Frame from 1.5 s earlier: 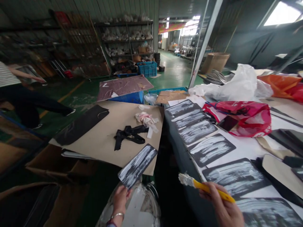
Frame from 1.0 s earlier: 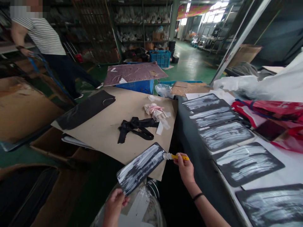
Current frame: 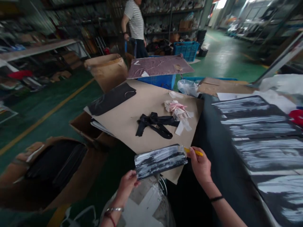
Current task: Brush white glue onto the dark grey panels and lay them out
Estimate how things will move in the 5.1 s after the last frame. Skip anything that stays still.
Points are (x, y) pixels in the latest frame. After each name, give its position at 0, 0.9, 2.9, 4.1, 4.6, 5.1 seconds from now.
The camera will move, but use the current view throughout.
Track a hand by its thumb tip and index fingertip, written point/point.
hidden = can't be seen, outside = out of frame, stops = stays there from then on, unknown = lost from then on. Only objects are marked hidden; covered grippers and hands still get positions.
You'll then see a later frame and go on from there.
yellow-handled glue brush: (190, 151) (171, 175) hidden hidden hidden hidden
dark grey panel: (160, 161) (168, 158) hidden hidden hidden hidden
left hand: (140, 175)/(137, 176) (151, 173)/(149, 173) unknown
right hand: (189, 149)/(189, 150) (170, 176)/(168, 175) unknown

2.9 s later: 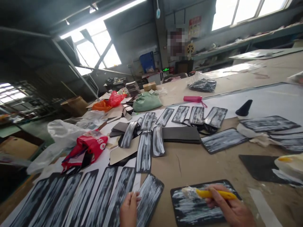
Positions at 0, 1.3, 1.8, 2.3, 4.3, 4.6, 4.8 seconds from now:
yellow-handled glue brush: (208, 194) hidden hidden outside outside outside outside
small stack of dark grey panels: (181, 134) (191, 129) (197, 146) (205, 171) (199, 170) stops
left hand: (136, 192)/(139, 195) (179, 138)/(182, 129) unknown

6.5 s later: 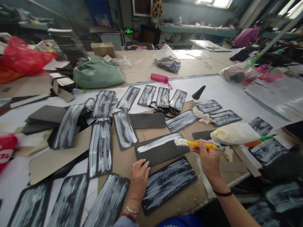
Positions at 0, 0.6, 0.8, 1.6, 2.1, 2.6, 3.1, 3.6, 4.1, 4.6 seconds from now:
yellow-handled glue brush: (195, 144) (158, 163) (180, 155) (170, 155) (152, 156) (194, 144) (165, 168) (152, 157) (169, 159) (193, 146)
dark grey panel: (162, 149) (162, 149) (161, 150) (163, 149) (163, 148) (162, 151) (161, 155) (164, 153) (161, 154) (162, 157)
left hand: (147, 168)/(149, 163) (135, 157)/(139, 156) (137, 157)/(140, 156) (139, 169)/(137, 170) (142, 166)/(139, 170) (143, 168)/(139, 169) (146, 176)/(141, 179) (145, 174)/(141, 174) (143, 169)/(141, 171) (147, 174)/(143, 173)
right hand: (199, 141)/(195, 142) (162, 158)/(161, 160) (184, 151)/(182, 152) (175, 151)/(173, 151) (156, 150)/(155, 152) (195, 142)/(193, 143) (168, 170)/(163, 166) (157, 153)/(155, 153) (175, 156)/(173, 154) (195, 146)/(192, 145)

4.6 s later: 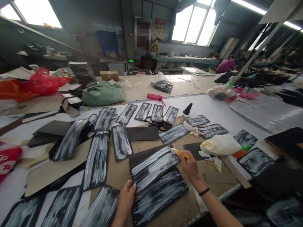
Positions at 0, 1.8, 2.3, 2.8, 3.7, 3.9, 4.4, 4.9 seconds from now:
yellow-handled glue brush: (180, 153) hidden outside (167, 166) (145, 153) (162, 148) (186, 144) (175, 160)

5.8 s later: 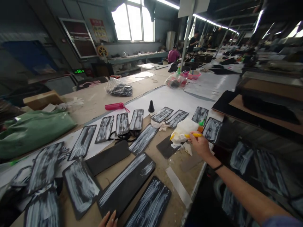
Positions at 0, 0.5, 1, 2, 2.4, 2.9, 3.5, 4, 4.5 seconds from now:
yellow-handled glue brush: (188, 136) (191, 140) (194, 145) (120, 205) (162, 163) (109, 201) (148, 159) (123, 194) (127, 194)
dark grey panel: (126, 186) (126, 186) (126, 186) (131, 177) (131, 181) (131, 179) (130, 182) (129, 182) (126, 185)

